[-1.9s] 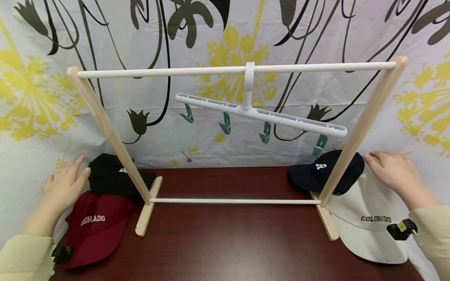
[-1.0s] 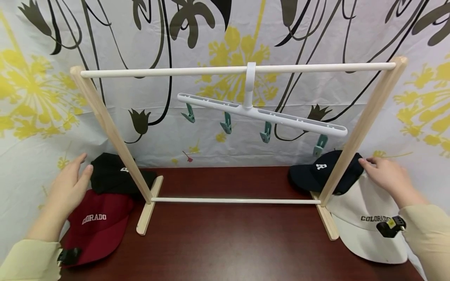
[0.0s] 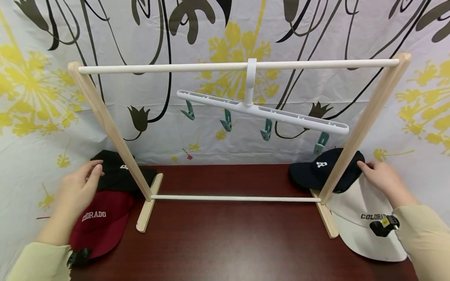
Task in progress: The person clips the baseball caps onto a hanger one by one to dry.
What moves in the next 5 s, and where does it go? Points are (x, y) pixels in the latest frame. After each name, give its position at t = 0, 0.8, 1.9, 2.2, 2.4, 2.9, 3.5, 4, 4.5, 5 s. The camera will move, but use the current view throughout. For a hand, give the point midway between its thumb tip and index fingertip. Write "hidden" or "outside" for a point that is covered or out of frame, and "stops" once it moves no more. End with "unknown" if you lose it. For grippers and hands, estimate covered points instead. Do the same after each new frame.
navy baseball cap with white R: (329, 171) (328, 170) (329, 169) (333, 169) (335, 169) (344, 169) (352, 167) (360, 169) (364, 169) (369, 172)
left hand: (104, 164) (123, 169) (145, 159) (146, 158) (146, 156) (154, 151) (160, 143) (163, 137) (166, 128) (167, 121)
right hand: (368, 163) (365, 165) (365, 163) (368, 162) (370, 161) (374, 156) (381, 151) (388, 150) (395, 149) (402, 150)

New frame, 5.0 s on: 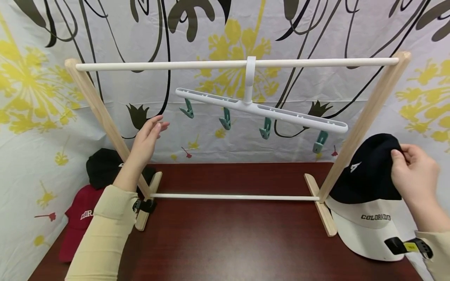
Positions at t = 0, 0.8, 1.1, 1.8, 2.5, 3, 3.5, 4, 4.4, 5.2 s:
navy baseball cap with white R: (368, 171) (375, 178) (375, 179) (376, 189) (376, 193) (378, 197) (377, 201) (373, 203) (367, 203) (361, 204)
left hand: (166, 119) (174, 110) (176, 107) (186, 105) (186, 107) (187, 110) (187, 114) (189, 115) (188, 117) (186, 122)
right hand: (401, 149) (408, 151) (407, 154) (412, 163) (411, 167) (416, 168) (417, 170) (409, 171) (400, 171) (388, 172)

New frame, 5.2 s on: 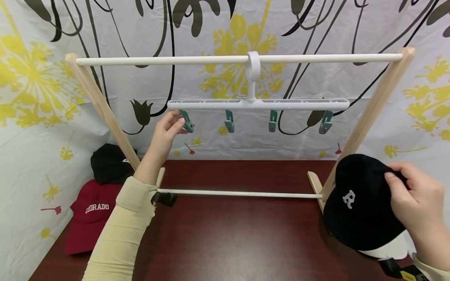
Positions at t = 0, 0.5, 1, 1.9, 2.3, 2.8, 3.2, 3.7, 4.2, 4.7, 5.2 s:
navy baseball cap with white R: (366, 201) (362, 202) (357, 203) (331, 213) (320, 213) (299, 208) (285, 201) (265, 198) (252, 192) (242, 189) (233, 188)
left hand: (190, 118) (190, 120) (190, 121) (191, 124) (192, 125) (193, 128) (194, 128) (194, 130) (194, 130) (196, 131) (197, 133)
right hand: (394, 170) (388, 173) (384, 175) (375, 177) (351, 175) (326, 170) (310, 168) (288, 163) (270, 159) (256, 157) (245, 155)

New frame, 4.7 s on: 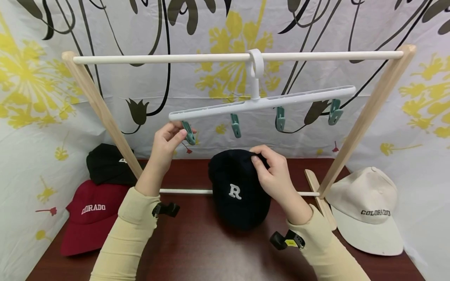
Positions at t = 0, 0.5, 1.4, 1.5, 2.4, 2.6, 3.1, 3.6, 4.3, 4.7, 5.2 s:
navy baseball cap with white R: (240, 188) (230, 188) (224, 181) (223, 181) (218, 180) (218, 182) (217, 181) (214, 179) (211, 178) (207, 178) (203, 177)
right hand: (254, 155) (242, 154) (236, 148) (235, 148) (226, 149) (225, 149) (224, 145) (226, 141) (226, 147) (225, 151) (227, 160)

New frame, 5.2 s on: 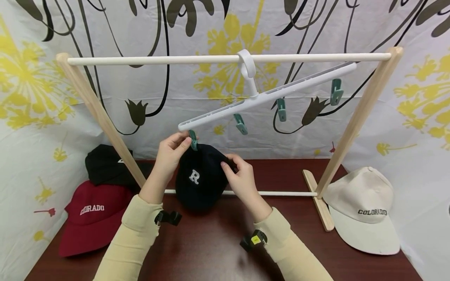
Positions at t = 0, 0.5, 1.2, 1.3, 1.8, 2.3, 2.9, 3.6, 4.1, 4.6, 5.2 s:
left hand: (197, 137) (196, 137) (197, 136) (196, 136) (193, 137) (192, 137) (191, 137) stops
right hand: (226, 160) (231, 164) (242, 169) (245, 169) (270, 173) (298, 183) (321, 187) (345, 186) (361, 185) (377, 179) (384, 171)

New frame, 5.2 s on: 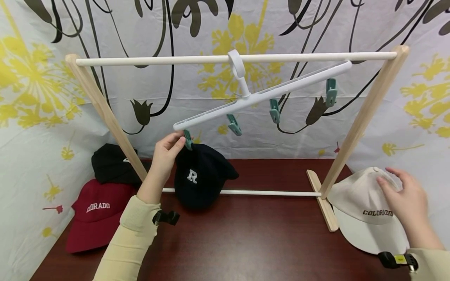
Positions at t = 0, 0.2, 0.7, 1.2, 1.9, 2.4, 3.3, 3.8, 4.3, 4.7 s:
cream COLORADO baseball cap: (367, 209) (367, 209) (367, 209) (367, 212) (368, 213) (369, 215) (370, 217) stops
right hand: (390, 172) (388, 172) (384, 172) (385, 172) (384, 179) (385, 180) (386, 179) (389, 179) (395, 178) (395, 179)

